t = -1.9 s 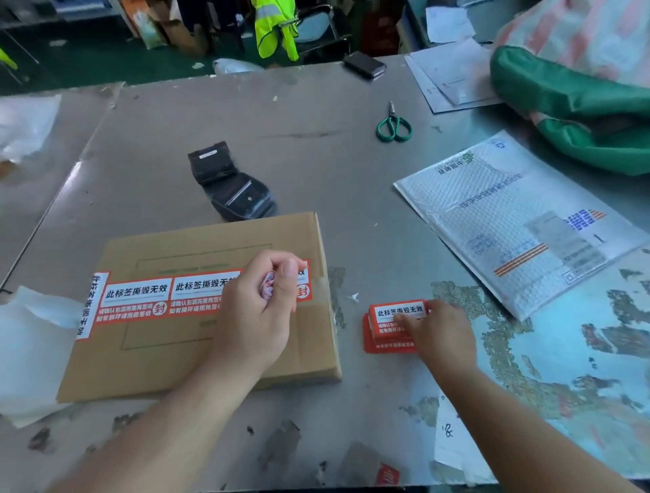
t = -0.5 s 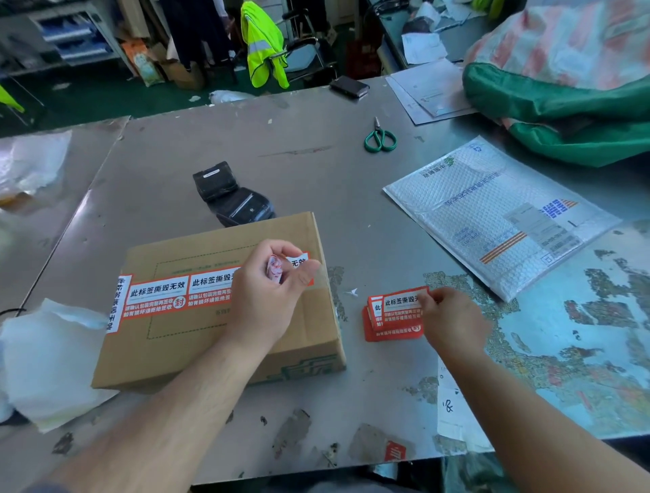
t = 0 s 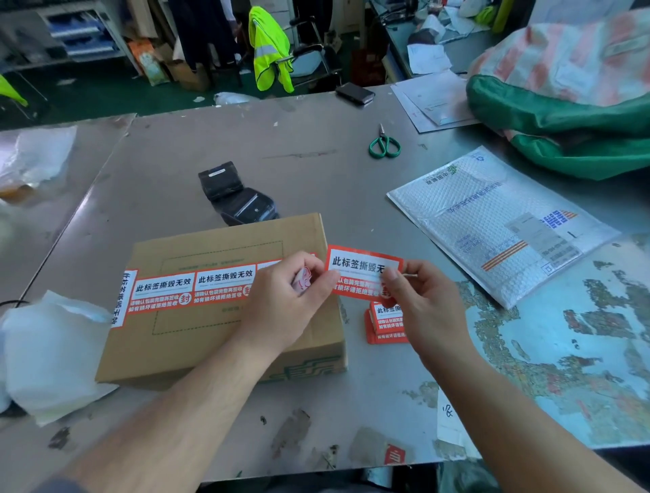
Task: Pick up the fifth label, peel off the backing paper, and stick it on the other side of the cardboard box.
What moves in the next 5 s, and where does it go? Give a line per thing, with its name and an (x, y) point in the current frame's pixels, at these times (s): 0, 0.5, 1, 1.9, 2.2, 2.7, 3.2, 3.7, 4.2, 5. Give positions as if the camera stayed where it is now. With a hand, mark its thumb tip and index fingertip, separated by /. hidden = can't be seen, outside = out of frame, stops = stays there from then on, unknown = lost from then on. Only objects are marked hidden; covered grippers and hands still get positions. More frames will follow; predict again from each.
red and white seal label: (364, 274) (353, 277) (342, 263) (333, 271) (329, 272) (325, 278) (325, 279) (324, 277) (326, 277) (377, 247)
crumpled backing paper wad: (302, 280) (294, 280) (294, 278) (292, 266) (287, 267) (284, 267) (279, 266) (280, 262) (278, 261) (340, 249)
left hand: (335, 271)/(327, 281) (322, 266)/(315, 290) (320, 259)/(315, 280) (326, 264)/(323, 283) (326, 257)/(329, 279) (319, 273)/(320, 281) (313, 270)/(321, 281) (312, 271)/(321, 276) (315, 272)/(321, 274) (379, 253)/(388, 258)
right hand: (387, 270)/(386, 275) (369, 272)/(375, 276) (357, 280)/(346, 267) (375, 298)/(333, 268) (370, 302)/(328, 272) (366, 305)/(323, 276) (365, 300)/(323, 277) (361, 298)/(322, 277) (362, 297)/(325, 274) (415, 257)/(369, 241)

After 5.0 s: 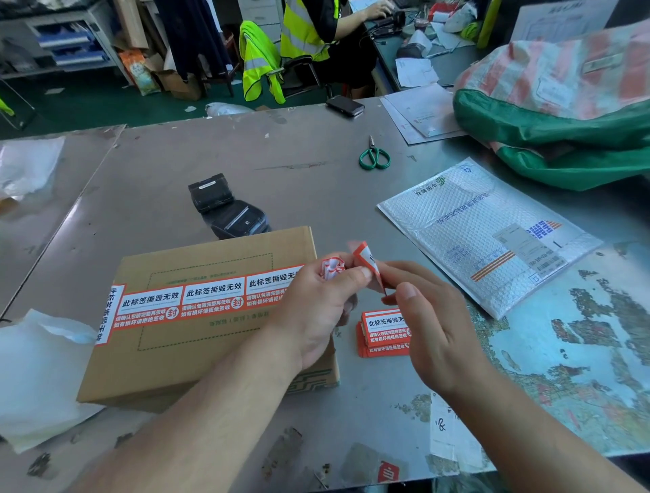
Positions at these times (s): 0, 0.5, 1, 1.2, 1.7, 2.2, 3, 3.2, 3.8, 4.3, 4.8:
red and white seal label: (369, 266) (369, 273) (366, 282) (371, 289) (370, 291) (381, 313) (384, 321) (386, 319) (388, 294) (399, 282) (395, 289)
crumpled backing paper wad: (332, 268) (334, 272) (331, 273) (337, 275) (332, 279) (348, 301) (346, 312) (341, 313) (303, 301) (297, 315) (310, 286)
left hand: (371, 272)/(380, 278) (367, 274)/(376, 280) (365, 273)/(373, 281) (371, 274)/(370, 284) (370, 281)/(371, 296) (385, 301)/(377, 312) (377, 317)/(371, 325) (375, 320)/(379, 319) (330, 304)/(329, 305) (315, 292)/(320, 293) (357, 278)/(342, 281)
right hand: (406, 277)/(361, 260) (409, 276)/(365, 258) (405, 275)/(359, 271) (414, 269)/(359, 280) (408, 273)/(358, 280) (387, 281)/(356, 304) (381, 287)/(368, 314) (384, 285)/(370, 308) (412, 266)/(401, 284) (429, 255)/(420, 278) (414, 257)/(409, 286)

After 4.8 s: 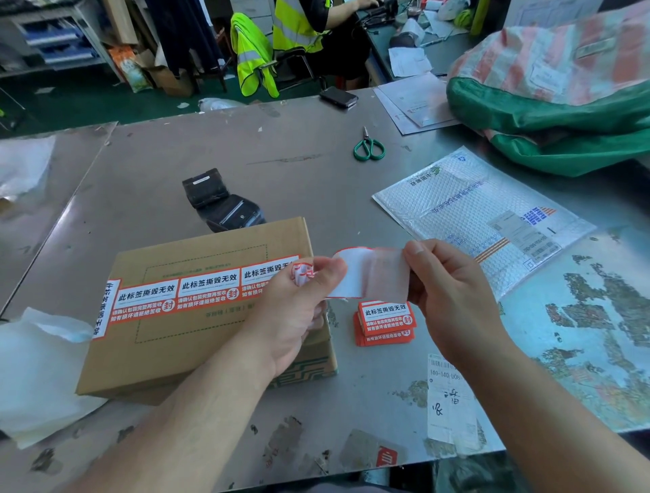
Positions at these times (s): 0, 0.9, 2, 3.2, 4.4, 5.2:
red and white seal label: (387, 274) (409, 255) (399, 271) (353, 305) (352, 272) (321, 263)
crumpled backing paper wad: (303, 273) (272, 263) (278, 263) (278, 342) (258, 276) (269, 272)
left hand: (349, 265)/(335, 268) (286, 271)/(291, 234) (297, 264)/(300, 249) (330, 271)/(332, 300) (292, 270)/(281, 284) (311, 288)/(295, 240)
right hand: (405, 243)/(401, 270) (442, 238)/(437, 251) (423, 247)/(417, 262) (371, 287)/(366, 296) (367, 267)/(361, 287) (335, 257)/(341, 279)

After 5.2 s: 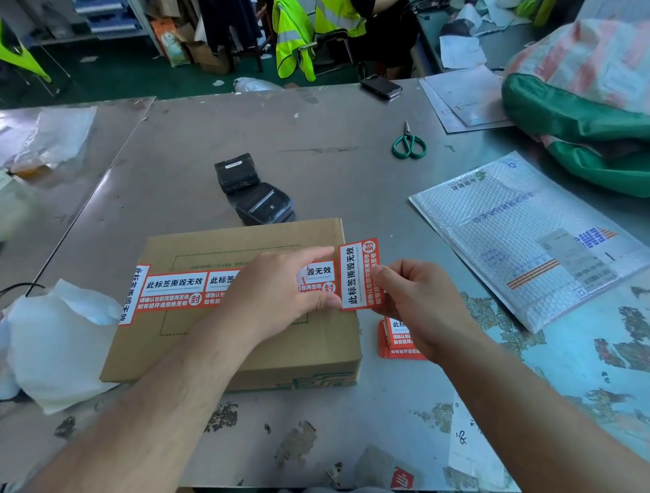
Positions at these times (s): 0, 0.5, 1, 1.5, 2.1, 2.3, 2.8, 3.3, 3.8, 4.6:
red and white seal label: (360, 274) (357, 274) (357, 275) (356, 279) (348, 281) stops
crumpled backing paper wad: (303, 278) (306, 278) (308, 279) (310, 276) (308, 276) (308, 275) (309, 277) (302, 276) (281, 293) (281, 294)
left hand: (346, 300)/(332, 245) (343, 291)/(336, 247) (345, 291)/(336, 247) (346, 297)/(337, 249) (348, 298)/(337, 253) (348, 299)/(338, 255) (347, 301)/(338, 251) (349, 298)/(311, 227) (320, 302)/(305, 250) (317, 296)/(306, 262)
right hand: (374, 268)/(378, 292) (371, 268)/(372, 290) (371, 268)/(376, 287) (369, 279)/(365, 293) (350, 283)/(362, 303) (350, 290)/(365, 313) (348, 262)/(353, 300) (346, 266)/(346, 285) (328, 237)/(335, 264) (327, 240)/(337, 266)

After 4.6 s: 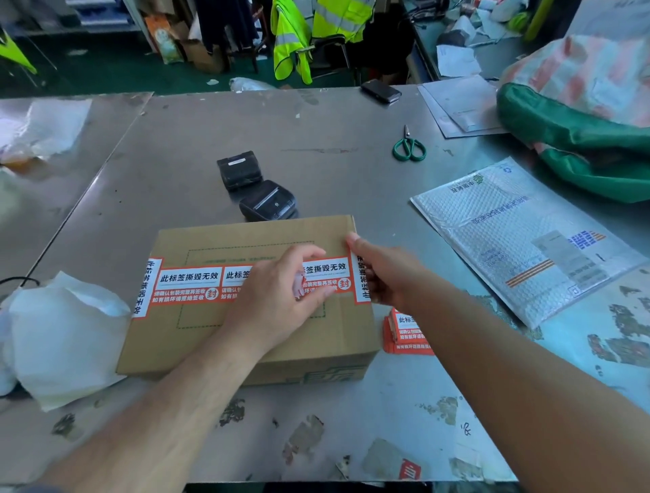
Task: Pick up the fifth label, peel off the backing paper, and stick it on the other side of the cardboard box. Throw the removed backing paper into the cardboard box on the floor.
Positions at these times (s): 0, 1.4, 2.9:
crumpled backing paper wad: (299, 286) (196, 248) hidden
brown cardboard box with seal labels: (254, 300) (238, 307) hidden
left hand: (334, 288)/(324, 255) (178, 216)/(222, 233) outside
right hand: (341, 234)/(349, 261) (316, 236)/(312, 264) outside

